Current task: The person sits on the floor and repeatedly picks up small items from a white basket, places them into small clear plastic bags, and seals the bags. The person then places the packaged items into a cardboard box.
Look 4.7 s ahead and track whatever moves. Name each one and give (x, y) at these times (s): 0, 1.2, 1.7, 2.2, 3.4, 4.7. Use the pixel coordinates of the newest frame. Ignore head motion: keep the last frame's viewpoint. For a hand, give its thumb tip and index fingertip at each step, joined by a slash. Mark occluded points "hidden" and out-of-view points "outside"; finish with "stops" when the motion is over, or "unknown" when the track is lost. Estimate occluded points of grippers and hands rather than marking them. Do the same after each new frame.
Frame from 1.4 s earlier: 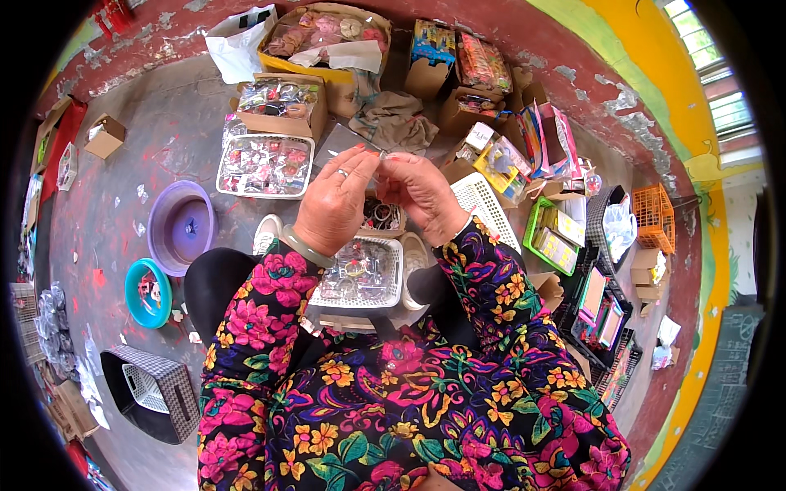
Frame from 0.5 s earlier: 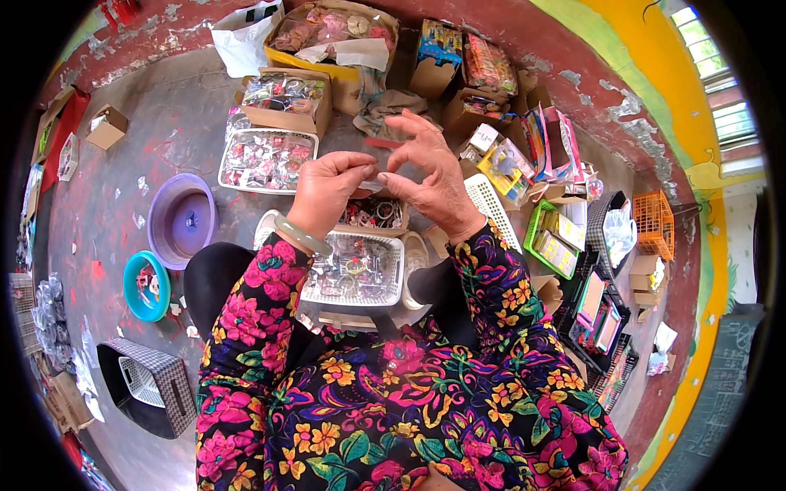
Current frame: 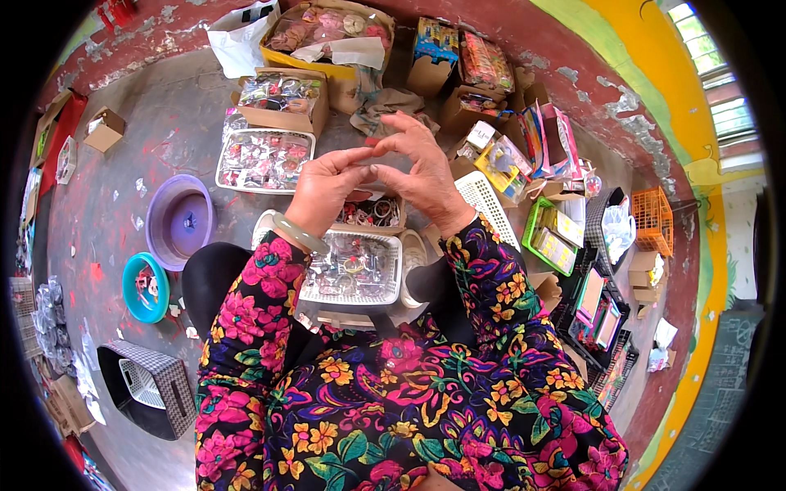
small clear plastic bag with red strip: (372, 164) (376, 180) (373, 160) (372, 162) (369, 182) (345, 153)
left hand: (365, 163)/(372, 151) (362, 161)/(374, 157) (348, 147)/(364, 146) (356, 149)/(371, 147) (365, 168)/(375, 156) (332, 150)/(345, 143)
right hand: (379, 170)/(383, 152) (385, 168)/(382, 154) (379, 170)/(379, 152) (372, 175)/(368, 159) (375, 178)/(370, 166) (376, 168)/(371, 147)

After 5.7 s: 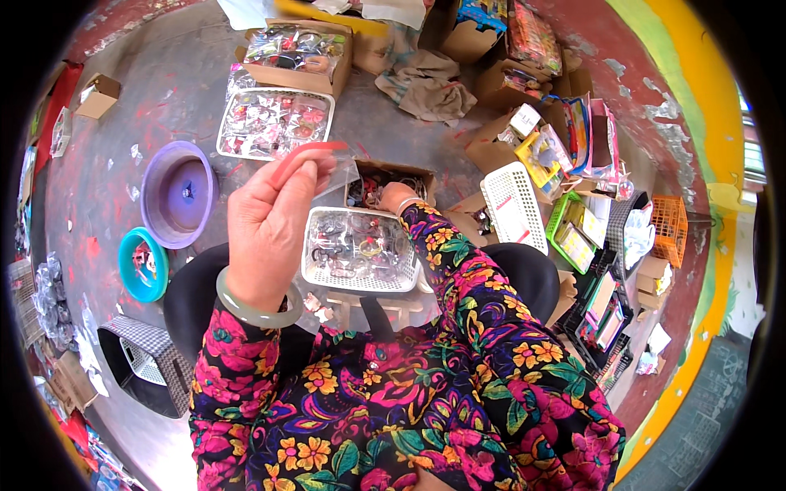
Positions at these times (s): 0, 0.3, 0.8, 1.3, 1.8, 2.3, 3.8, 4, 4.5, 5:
small clear plastic bag with red strip: (332, 173) (343, 164) (354, 134) (346, 116) (378, 150) (390, 182) (396, 178) (397, 176) (398, 181) (397, 185)
pink hair tie with red bead and white charm: hidden hidden (399, 180) (428, 154) (428, 170) (406, 187) (404, 192) (409, 181) (414, 164) (414, 166)
left hand: (301, 165)/(326, 151) (315, 158)/(337, 146) (339, 124)/(356, 118) (330, 118)/(346, 114) (381, 153)/(390, 158) (384, 175)/(391, 173) (389, 182)/(398, 180) (388, 179)/(404, 177) (390, 174)/(412, 167) (392, 176)/(413, 171)
right hand: (381, 203)/(388, 199) (386, 193)/(395, 192) (398, 167)/(396, 171) (463, 145)/(465, 160) (456, 162)/(448, 171) (430, 202)/(428, 191) (415, 172)/(409, 172) (418, 164)/(413, 165) (435, 138)/(428, 139) (426, 155)/(418, 144)

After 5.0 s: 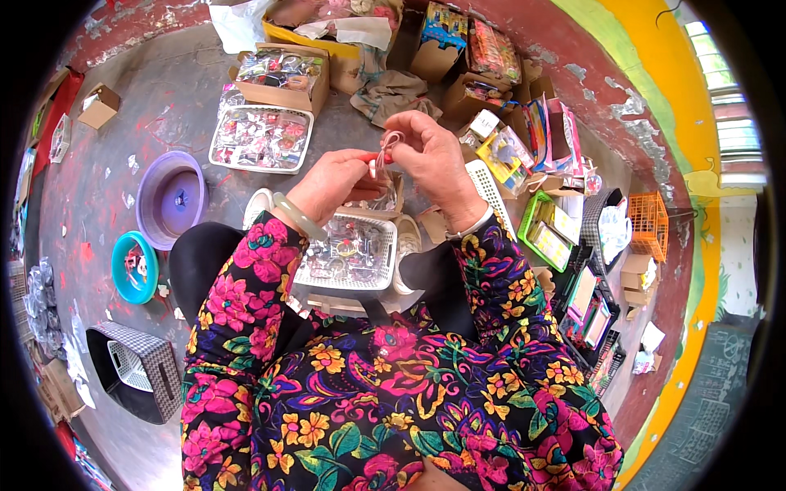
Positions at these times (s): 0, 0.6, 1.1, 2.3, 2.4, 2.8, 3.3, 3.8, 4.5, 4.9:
small clear plastic bag with red strip: (372, 173) (372, 171) (350, 150) (328, 135) (323, 136) (355, 161) (365, 165) (368, 175) stops
pink hair tie with red bead and white charm: (384, 151) (377, 212) hidden (345, 243) (351, 235) (375, 160) (376, 148) (381, 165) (379, 158) (377, 168)
left hand: (367, 164)/(385, 162) (364, 161)/(382, 164) (335, 139)/(354, 132) (314, 142)/(328, 124) (315, 140)/(327, 125) (362, 167)/(369, 167) (367, 163)/(380, 160) (368, 167)/(383, 168) (381, 180)/(390, 167) (385, 184)/(390, 172)
right hand: (393, 142)/(387, 134) (383, 170)/(373, 162) (381, 200)/(378, 197) (351, 247)/(357, 245) (357, 224)/(369, 227) (383, 157)/(375, 155) (380, 158)/(377, 155) (386, 176)/(389, 179) (393, 156)/(396, 169) (395, 153)/(393, 144)

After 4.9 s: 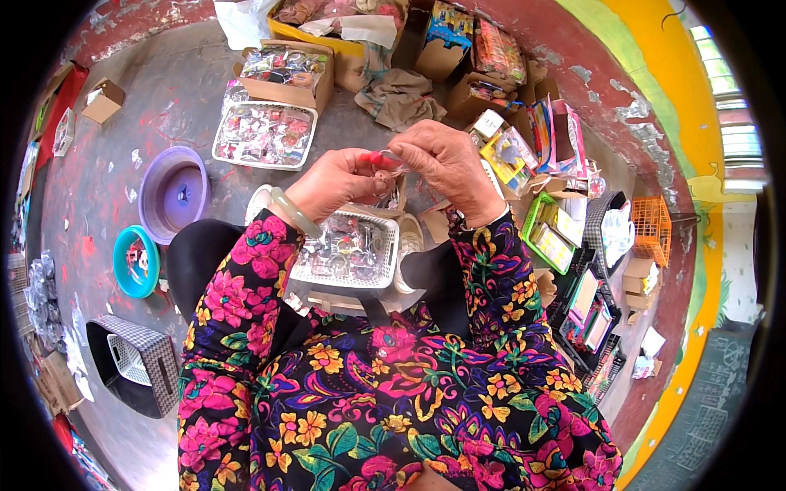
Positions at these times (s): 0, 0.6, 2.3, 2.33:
left hand: (388, 181)/(394, 169) (386, 184)/(390, 169) (366, 149)/(385, 158) (366, 149)/(385, 157)
right hand: (399, 149)/(397, 141) (397, 161)/(392, 155) (391, 161)/(385, 158) (391, 162)/(386, 159)

